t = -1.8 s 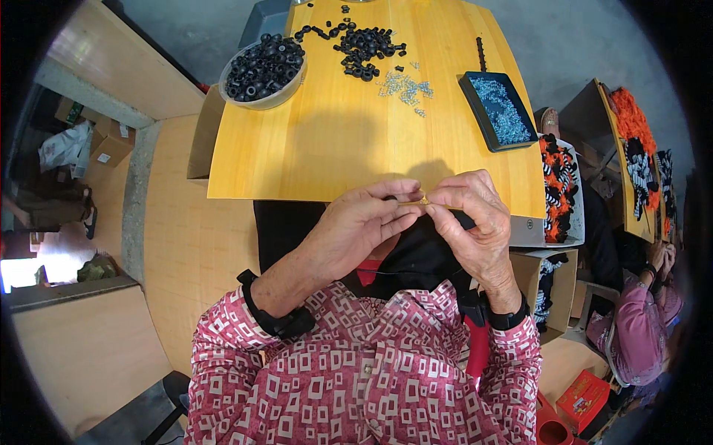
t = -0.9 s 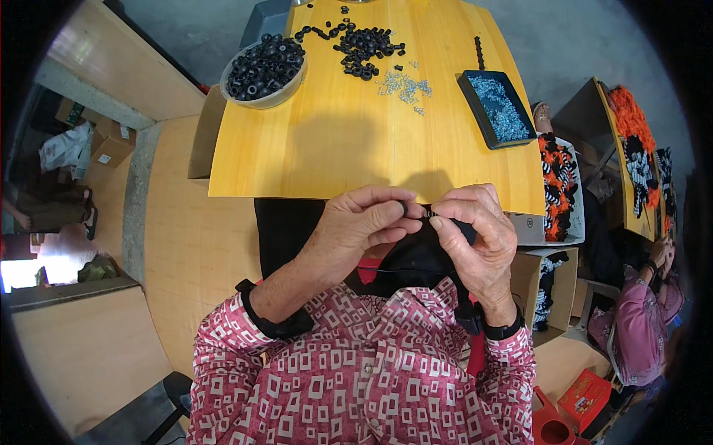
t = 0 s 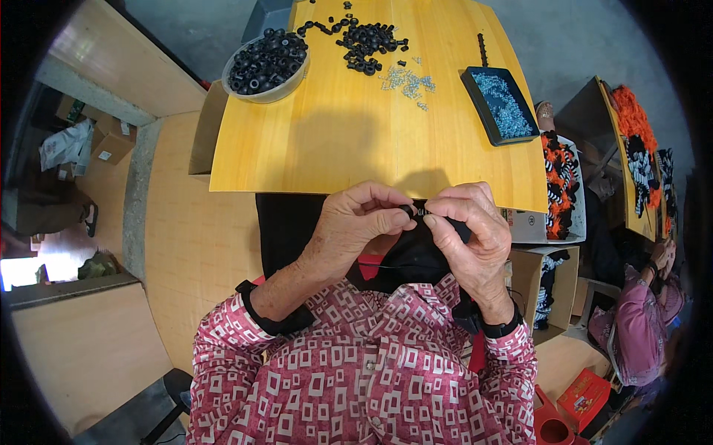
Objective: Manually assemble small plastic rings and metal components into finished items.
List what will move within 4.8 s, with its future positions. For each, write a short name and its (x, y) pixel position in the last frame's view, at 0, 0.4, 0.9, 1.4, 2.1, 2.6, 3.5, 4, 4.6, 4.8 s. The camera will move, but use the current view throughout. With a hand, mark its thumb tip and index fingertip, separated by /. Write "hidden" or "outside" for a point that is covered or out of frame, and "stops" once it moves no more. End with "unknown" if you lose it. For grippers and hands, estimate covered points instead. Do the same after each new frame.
black plastic ring: (407, 211) (409, 214) (410, 217) (411, 214) (401, 204) (394, 197) (397, 184) (394, 180) (367, 126) (304, 91)
small black plastic insert: (401, 63) (401, 63) (401, 63) (401, 63) (401, 63) (409, 63) (403, 199) (399, 194) (387, 140) (386, 131)
left hand: (401, 214)/(407, 196) (400, 216)/(405, 199) (402, 221)/(406, 207) (400, 217)/(406, 204) (392, 209)/(396, 197) (383, 201)/(387, 190) (383, 190)/(390, 173) (389, 187)/(390, 168) (359, 133)/(360, 121) (277, 266)/(298, 260)
right hand: (429, 219)/(433, 211) (426, 224)/(428, 214) (424, 226)/(426, 216) (422, 232)/(425, 217) (432, 61)/(430, 56) (414, 71)/(416, 66) (408, 210)/(411, 196) (409, 201)/(411, 190) (389, 147)/(395, 141) (388, 137)/(393, 130)

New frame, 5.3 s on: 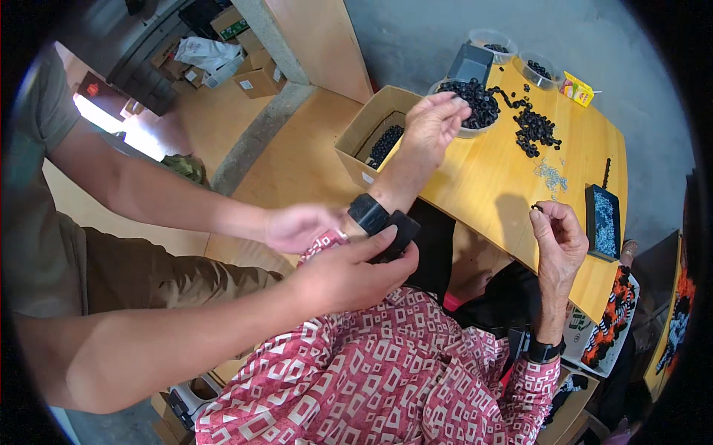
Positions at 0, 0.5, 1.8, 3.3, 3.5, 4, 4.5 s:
black plastic ring: (457, 98) (428, 99) hidden (523, 267) (520, 271) (518, 277) (515, 281)
small black plastic insert: (536, 208) (533, 207) (540, 206) (536, 267) (534, 271) (529, 276) (520, 283)
left hand: (356, 225)/(381, 234) (345, 227)/(376, 235) (350, 215)/(377, 222) (517, 262)/(525, 260) (512, 263)/(522, 264) (512, 271)/(519, 270) (511, 279)/(518, 276)
right hand: (535, 212)/(538, 209) (532, 212)/(536, 208) (541, 211)/(545, 206) (527, 280)/(541, 271) (525, 283)/(539, 274) (522, 287)/(532, 276) (518, 295)/(527, 282)

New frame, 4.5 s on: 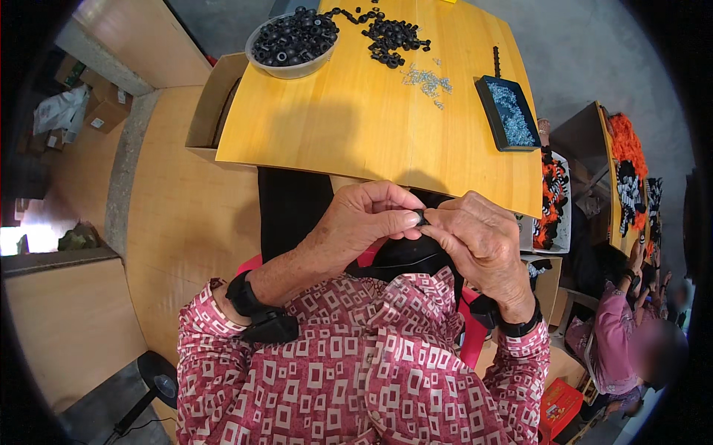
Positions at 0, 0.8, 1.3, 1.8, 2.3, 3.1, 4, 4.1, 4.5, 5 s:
black plastic ring: (419, 217) (416, 211) (421, 208) (417, 211) (414, 211) (422, 200) (418, 203) (418, 199) (419, 204) (419, 208)
left hand: (412, 216)/(421, 207) (412, 211)/(419, 206) (414, 211)/(421, 199) (411, 213)/(419, 203) (408, 213)/(415, 203) (407, 197)/(416, 191) (409, 196)/(416, 194) (409, 196)/(416, 196) (409, 196)/(415, 197) (410, 206)/(415, 205)
right hand: (429, 231)/(433, 215) (425, 224)/(424, 211) (432, 220)/(437, 205) (436, 229)/(433, 207) (424, 225)/(423, 208) (418, 218)/(428, 188) (412, 216)/(423, 188) (411, 216)/(425, 185) (417, 215)/(426, 187) (418, 217)/(430, 195)

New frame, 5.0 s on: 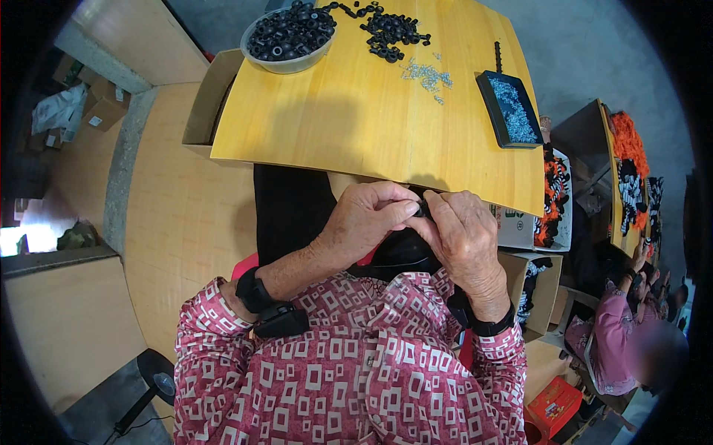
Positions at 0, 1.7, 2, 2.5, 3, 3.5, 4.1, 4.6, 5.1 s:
left hand: (412, 206)/(416, 204) (409, 206)/(412, 209) (409, 198)/(413, 204) (410, 202)/(414, 207) (409, 201)/(412, 203) (412, 204)/(415, 206) (419, 172)/(441, 191) (406, 161)/(434, 177) (411, 205)/(418, 193)
right hand: (420, 217)/(432, 194) (406, 216)/(421, 192) (412, 215)/(429, 193) (411, 216)/(425, 199) (406, 210)/(419, 187) (409, 212)/(428, 212) (403, 212)/(420, 213) (407, 213)/(425, 219) (411, 203)/(435, 211)

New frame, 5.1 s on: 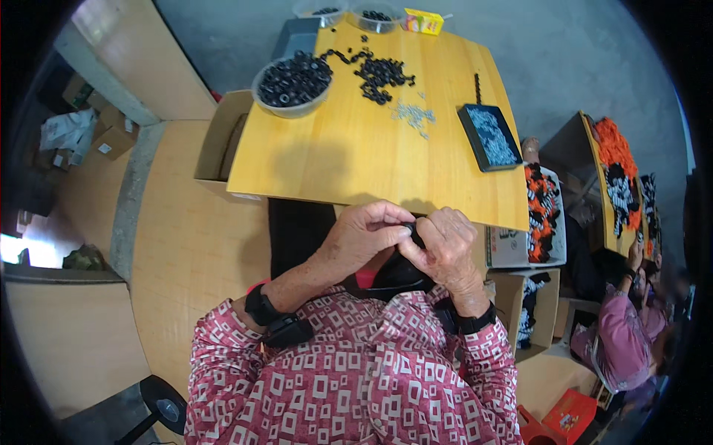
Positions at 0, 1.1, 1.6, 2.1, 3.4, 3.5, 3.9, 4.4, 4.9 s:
black plastic ring: (382, 100) (382, 100) (382, 100) (382, 100) (379, 108) (379, 107) (405, 112) (435, 180) (432, 180)
left hand: (404, 232)/(410, 221) (222, 115)/(230, 111) (245, 107)/(254, 100) (297, 127)/(304, 125) (368, 117)/(370, 108) (372, 118)/(373, 110) (397, 126)/(395, 117) (417, 188)/(423, 191) (418, 190)/(423, 187)
right hand: (405, 231)/(426, 236) (466, 226)/(470, 226) (474, 227)/(478, 226) (466, 206)/(473, 210) (409, 281)/(402, 251) (413, 273)/(408, 245) (429, 228)/(427, 203) (428, 204)/(431, 183) (431, 203)/(435, 186)

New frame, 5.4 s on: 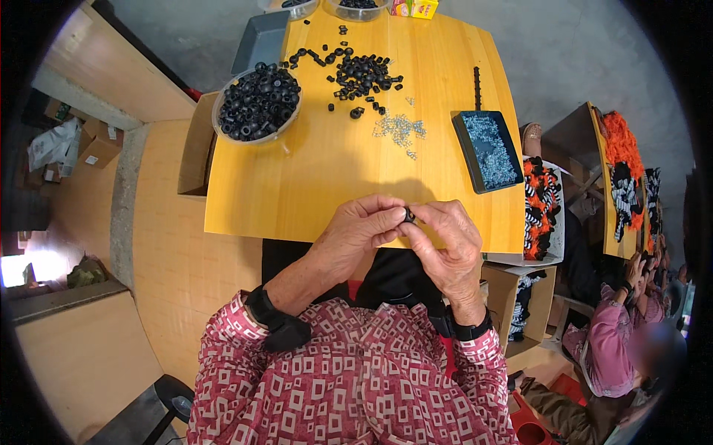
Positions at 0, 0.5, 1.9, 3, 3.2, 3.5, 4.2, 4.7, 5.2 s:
black plastic ring: (408, 215) (386, 203) (379, 197) (378, 197) (378, 197) (379, 198) (393, 221) (400, 227) (408, 233)
small metal spring: hidden hidden (434, 153) (439, 152) (424, 161) (439, 154) hidden hidden (415, 235)
left hand: (395, 211)/(404, 205) (382, 202)/(387, 197) (373, 198)/(378, 191) (372, 197)/(377, 189) (374, 197)/(378, 190) (373, 197)/(378, 190) (391, 205)/(398, 211) (405, 227)/(408, 233) (405, 226)/(410, 231)
right hand: (409, 227)/(416, 208) (431, 184)/(435, 168) (427, 164)/(429, 156) (438, 160)/(438, 144) (432, 160)/(428, 144) (444, 159)/(442, 143) (403, 223)/(403, 205) (407, 243)/(410, 218) (413, 243)/(420, 223)

